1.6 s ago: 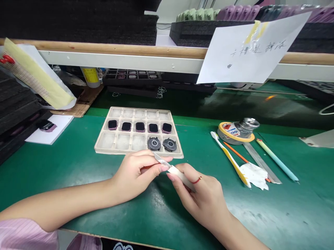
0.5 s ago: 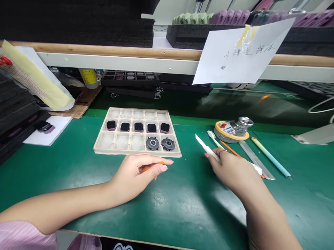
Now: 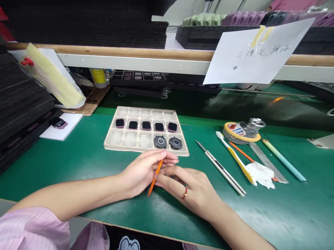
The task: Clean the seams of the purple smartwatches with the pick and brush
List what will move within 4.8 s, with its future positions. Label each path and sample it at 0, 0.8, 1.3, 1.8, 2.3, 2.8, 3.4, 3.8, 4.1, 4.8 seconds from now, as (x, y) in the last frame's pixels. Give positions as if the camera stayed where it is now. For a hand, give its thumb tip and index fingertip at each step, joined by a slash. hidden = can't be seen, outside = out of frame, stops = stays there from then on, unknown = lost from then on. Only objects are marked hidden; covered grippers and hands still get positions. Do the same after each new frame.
orange plastic pick: (156, 176) (184, 198) (199, 195) (203, 197) (202, 206) (199, 207) (204, 216) (194, 233) (189, 236) (183, 232)
purple smartwatch: hidden (143, 174) (143, 172) (152, 180) (153, 182) (157, 180) (154, 192) stops
left hand: (168, 150)/(172, 157) (146, 128)/(148, 140) (145, 179)/(147, 165) (156, 195)/(157, 179) (155, 190)/(162, 185) (161, 189)/(158, 179) (161, 207)/(163, 196) (162, 197)/(163, 193) (160, 196)/(162, 194) (159, 196)/(162, 193)
right hand: (160, 183)/(157, 182) (192, 203)/(172, 198) (208, 193)/(195, 191) (207, 193)/(193, 189) (196, 195)/(187, 201) (191, 195)/(179, 190) (189, 200)/(180, 196) (171, 209)/(171, 207) (167, 209)/(167, 211) (167, 210)/(164, 210)

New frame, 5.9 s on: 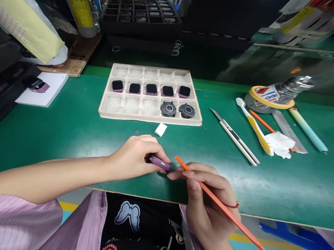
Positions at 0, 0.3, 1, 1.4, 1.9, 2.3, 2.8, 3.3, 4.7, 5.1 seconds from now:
orange plastic pick: (217, 199) (201, 207) (199, 203) (195, 202) (218, 194) (205, 201) (195, 201) (205, 199) (230, 198) (285, 143)
left hand: (165, 167)/(168, 165) (163, 165)/(169, 164) (163, 166)/(169, 164) (162, 166)/(158, 160) (158, 165)/(158, 161) stops
right hand: (187, 180)/(185, 180) (174, 182)/(176, 181) (173, 176)/(171, 180) (172, 176)/(171, 178) (188, 173)/(188, 174) (175, 177)/(175, 178) (172, 177)/(172, 181) (176, 174)/(174, 177) (199, 177)/(199, 177) (243, 128)/(240, 126)

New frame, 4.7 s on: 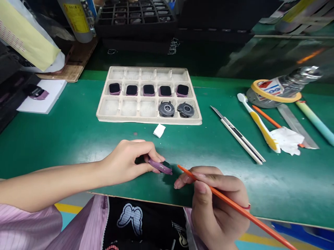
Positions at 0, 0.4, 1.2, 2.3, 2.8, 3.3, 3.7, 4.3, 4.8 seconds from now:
orange plastic pick: (230, 202) (292, 141) outside (196, 201) (194, 198) (204, 200) (197, 198) (191, 201) (197, 205)
right hand: (197, 180)/(197, 180) (243, 126)/(239, 125) (279, 90)/(289, 97) (174, 180)/(178, 186) (173, 179)/(178, 185) (178, 179)/(183, 186) (174, 178)/(173, 184) (170, 180)/(167, 184) (173, 178)/(175, 188)

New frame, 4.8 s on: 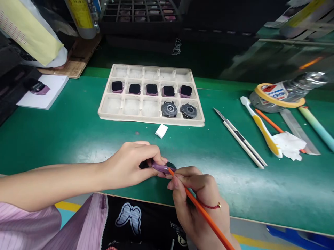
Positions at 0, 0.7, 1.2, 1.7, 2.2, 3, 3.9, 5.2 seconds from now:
orange plastic pick: (200, 208) (203, 209) (220, 209) (199, 208) (221, 199) (227, 169) (223, 140) (223, 140)
purple smartwatch: (163, 167) (164, 165) (164, 167) (162, 166) (163, 169) (158, 159) (147, 140) (146, 141)
yellow and white toothbrush: (261, 126) (261, 126) (261, 126) (261, 126) (261, 126) (261, 126) (191, 151) (261, 111)
left hand: (162, 170)/(158, 169) (164, 168)/(160, 165) (164, 168)/(159, 167) (162, 169)/(158, 169) (163, 170)/(159, 170) (166, 152)/(166, 153) (147, 128)/(157, 130) (142, 121)/(152, 125)
right hand: (175, 179)/(178, 190) (173, 182)/(175, 189) (182, 183)/(185, 182) (174, 183)/(174, 185) (192, 172)/(185, 168) (209, 153)/(204, 144) (203, 136)/(202, 146) (259, 100)/(274, 114)

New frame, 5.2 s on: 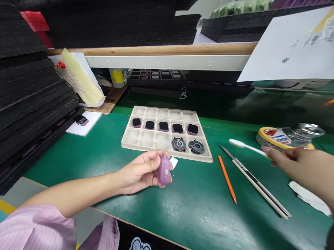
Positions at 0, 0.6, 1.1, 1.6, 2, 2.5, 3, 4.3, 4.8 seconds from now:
purple smartwatch: (164, 171) (173, 181) (172, 179) (169, 179) (176, 175) (179, 176) (172, 179) (175, 178) (179, 177)
yellow and white toothbrush: (269, 156) (267, 176) stops
left hand: (162, 156)/(168, 159) (172, 167)/(182, 173) (184, 205)/(188, 178) (185, 179)/(184, 177) (190, 201)/(190, 173) (182, 173)/(189, 176) (180, 170)/(184, 179) (187, 192)/(183, 183) (184, 191)/(186, 181)
right hand: (262, 146)/(282, 160) (168, 191)/(167, 164) (169, 191)/(169, 162) (168, 186)/(162, 164) (172, 186)/(173, 159) (173, 189)/(179, 156) (169, 189)/(169, 162) (170, 190)/(172, 160) (175, 193)/(176, 159)

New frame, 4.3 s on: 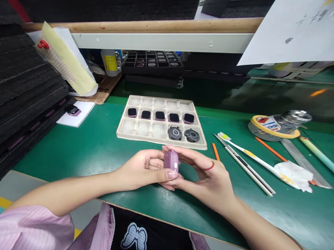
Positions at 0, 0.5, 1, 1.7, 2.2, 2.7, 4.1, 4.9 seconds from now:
purple smartwatch: (171, 164) (175, 163) (171, 163) (171, 164) (172, 163) (166, 159) (169, 160) (172, 162)
left hand: (183, 176)/(179, 169) (180, 176)/(181, 166) (179, 175)/(175, 168) (174, 157)/(174, 169) (181, 188)/(177, 170) (173, 156)/(172, 157) (176, 156)/(171, 163) (180, 157)/(180, 170)
right hand: (166, 176)/(168, 147) (171, 179)/(172, 145) (167, 179)/(169, 146) (168, 178)/(168, 146) (169, 178)/(169, 147) (174, 170)/(167, 144) (170, 167)/(169, 149) (179, 153)/(168, 150)

